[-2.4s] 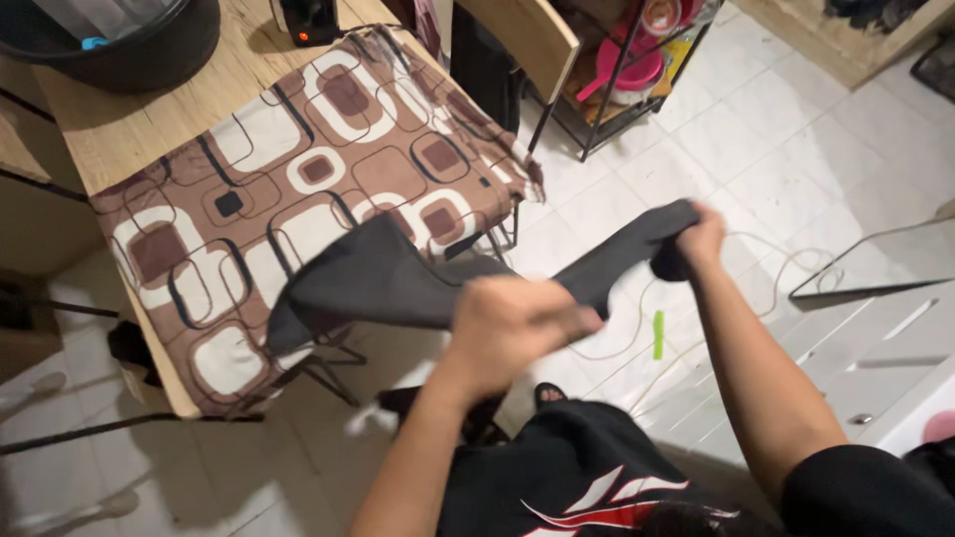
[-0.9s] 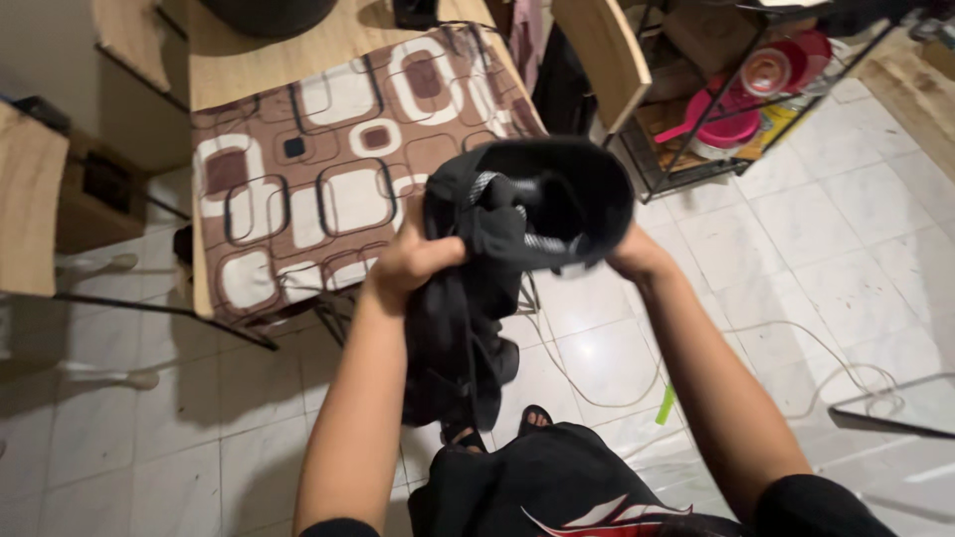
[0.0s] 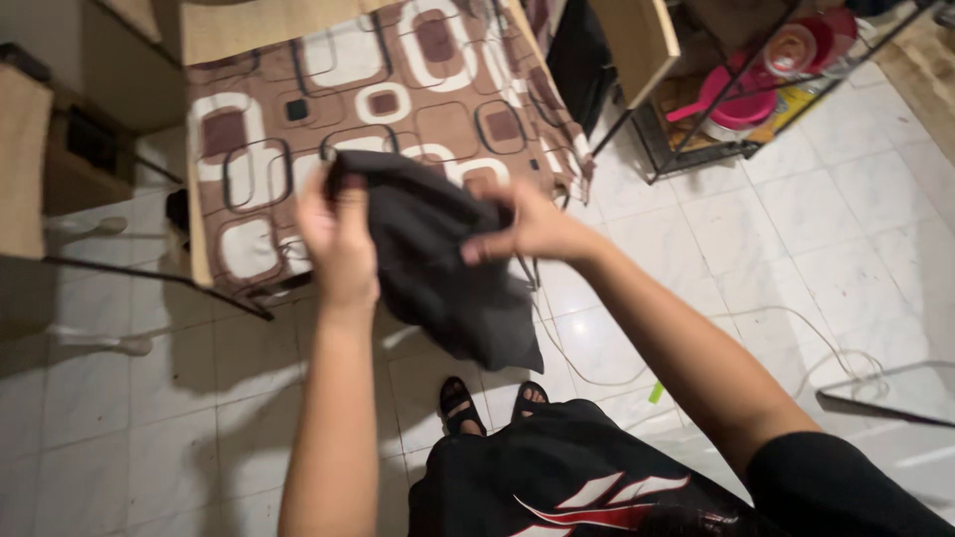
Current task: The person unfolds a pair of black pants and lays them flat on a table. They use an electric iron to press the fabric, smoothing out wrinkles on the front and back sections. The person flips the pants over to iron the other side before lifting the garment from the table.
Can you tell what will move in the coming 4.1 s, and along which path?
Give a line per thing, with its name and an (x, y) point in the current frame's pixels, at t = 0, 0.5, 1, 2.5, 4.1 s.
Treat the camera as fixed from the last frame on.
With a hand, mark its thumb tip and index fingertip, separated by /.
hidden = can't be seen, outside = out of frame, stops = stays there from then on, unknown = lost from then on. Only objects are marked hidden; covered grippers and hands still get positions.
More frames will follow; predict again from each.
black pants: (440, 261) (336, 272) (314, 264) (344, 254) (340, 300)
left hand: (353, 179)/(352, 162) (78, 156)/(61, 134) outside (21, 222)/outside outside
right hand: (473, 256)/(473, 228) (539, 317)/(541, 305) (589, 256)/(596, 245) (638, 221)/(651, 219) (642, 224)/(649, 201)

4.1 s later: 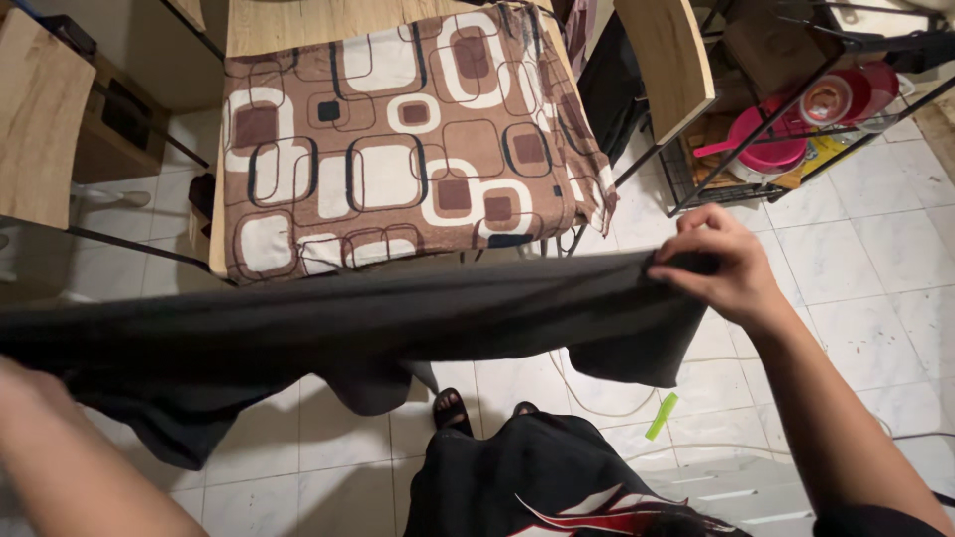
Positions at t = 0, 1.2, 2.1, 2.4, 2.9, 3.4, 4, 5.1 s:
black pants: (351, 328) (309, 181) (408, 145) (403, 148) (393, 132) (382, 150) (355, 141) (352, 139)
left hand: outside outside (246, 79)/(239, 89) (244, 99)/(232, 109) (275, 182)/(260, 197) (244, 223)/(232, 241) (269, 195)/(260, 177) (278, 176)/(274, 170)
right hand: (656, 281)/(664, 259) (718, 126)/(716, 135) (557, 58)/(580, 58) (558, 67)/(574, 56) (489, 102)/(488, 79) (465, 160)/(469, 142) (440, 185)/(460, 171) (531, 175)/(541, 153)

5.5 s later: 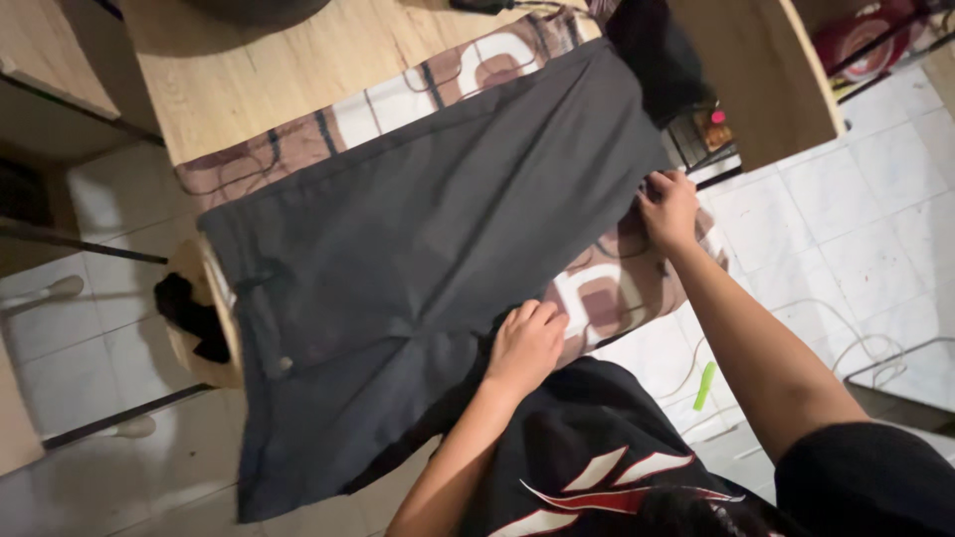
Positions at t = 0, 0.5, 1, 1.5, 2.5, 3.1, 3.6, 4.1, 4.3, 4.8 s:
black pants: (433, 254) (436, 270) (449, 270) (472, 253) (456, 266) (453, 256) (436, 263) (433, 249) (442, 250) (440, 209)
left hand: (557, 330)/(561, 317) (562, 280)/(549, 264) (545, 293)/(539, 291) (558, 319)/(561, 308) (342, 223)/(334, 219) (239, 202)/(219, 205) (209, 198)/(191, 204) (353, 151)/(350, 138) (508, 172)/(513, 146) (525, 151)/(515, 111)
right hand: (638, 191)/(648, 177) (642, 173)/(637, 160) (659, 167)/(654, 159) (710, 249)/(706, 241) (628, 129)/(614, 115) (651, 106)/(656, 90) (612, 116)/(630, 86) (682, 223)/(672, 241) (718, 216)/(722, 218) (715, 218)/(737, 202)

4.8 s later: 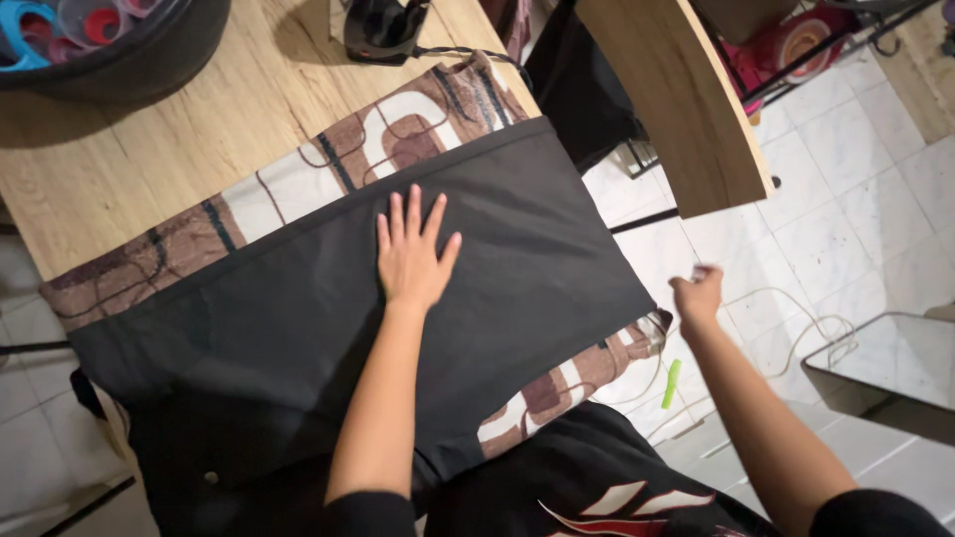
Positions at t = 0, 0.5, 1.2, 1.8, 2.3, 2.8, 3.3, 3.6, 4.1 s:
black pants: (373, 321) (395, 330) (376, 348) (351, 365) (358, 345) (380, 344) (409, 321) (414, 333) (420, 347)
black electric iron: (384, 27) (384, 27) (384, 27) (384, 27) (384, 27) (384, 27) (384, 27) (384, 27) outside
left hand: (463, 242)/(447, 198) (357, 309)/(321, 282) (207, 377)/(165, 352) (311, 411)/(283, 373) (281, 396)/(227, 377) (306, 312)/(267, 292) (313, 305)/(276, 287) (320, 310)/(282, 291) (319, 314)/(277, 296)
right hand: (676, 273)/(698, 255) (442, 253)/(430, 210) (403, 411)/(358, 389) (375, 484)/(334, 461) (546, 286)/(559, 246) (327, 353)/(294, 313) (561, 140)/(567, 98) (508, 80)/(522, 18) outside

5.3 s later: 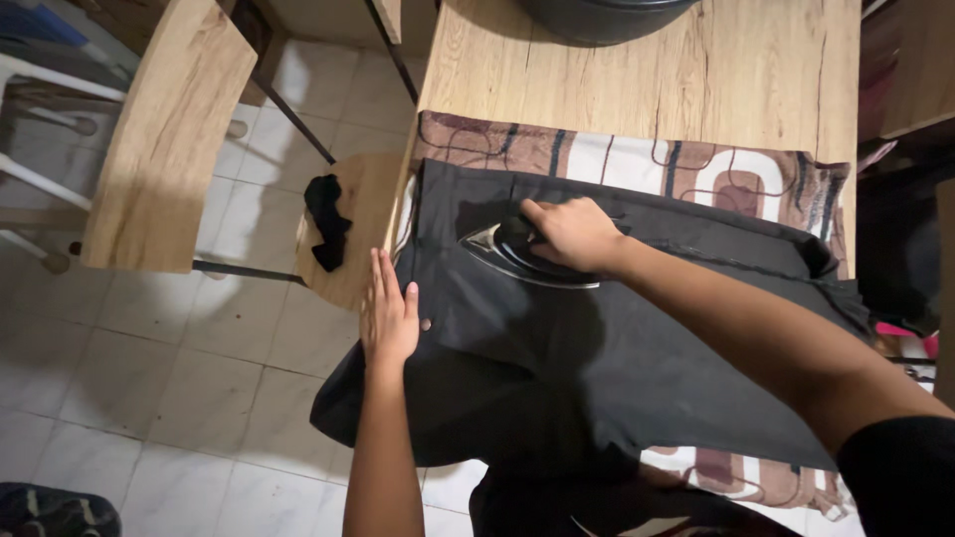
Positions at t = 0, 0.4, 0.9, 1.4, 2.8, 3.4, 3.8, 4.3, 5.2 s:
black electric iron: (534, 251) (517, 248) (531, 242) (593, 244) (472, 225) (494, 237) (472, 216) (598, 258) (484, 197)
right hand: (535, 252)/(535, 216) (508, 239)/(515, 206) (522, 239)/(527, 202) (584, 241)/(594, 208) (429, 214)/(432, 177) (452, 227)/(452, 189) (435, 200)/(437, 163) (565, 242)/(569, 199) (443, 172)/(444, 139)

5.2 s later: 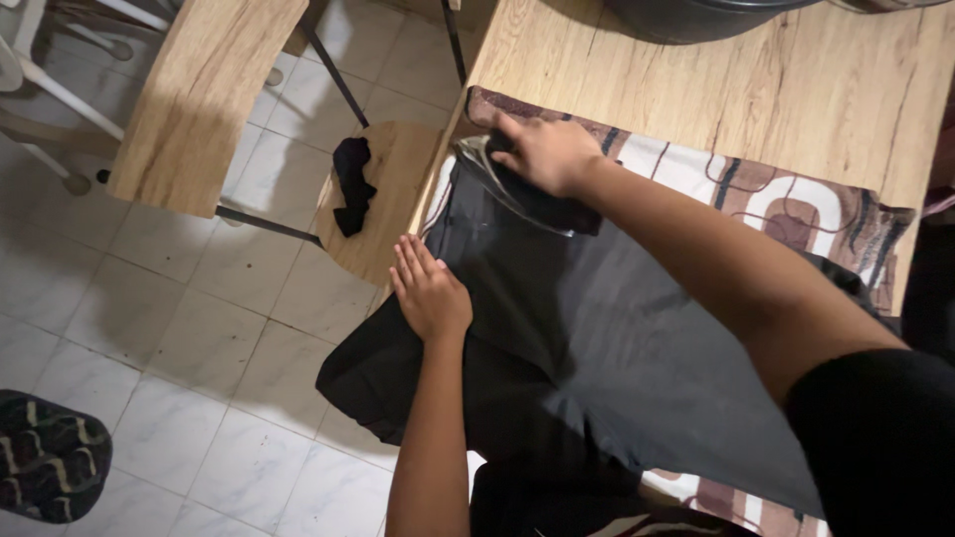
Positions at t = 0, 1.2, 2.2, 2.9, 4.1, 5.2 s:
black pants: (597, 328) (608, 330) (599, 345) (579, 328) (582, 335) (584, 345)
black electric iron: (525, 186) (777, 409) (492, 325) (448, 296) (476, 298) (682, 448)
left hand: (439, 262)/(410, 235) (432, 261)/(408, 231) (363, 297)/(371, 302) (361, 291)/(355, 291) (364, 298)/(371, 314) (485, 391)/(482, 358)
right hand: (497, 155)/(503, 120) (782, 409)/(788, 356) (479, 318)/(486, 274) (431, 281)/(446, 244) (464, 283)/(479, 244) (680, 451)/(700, 414)

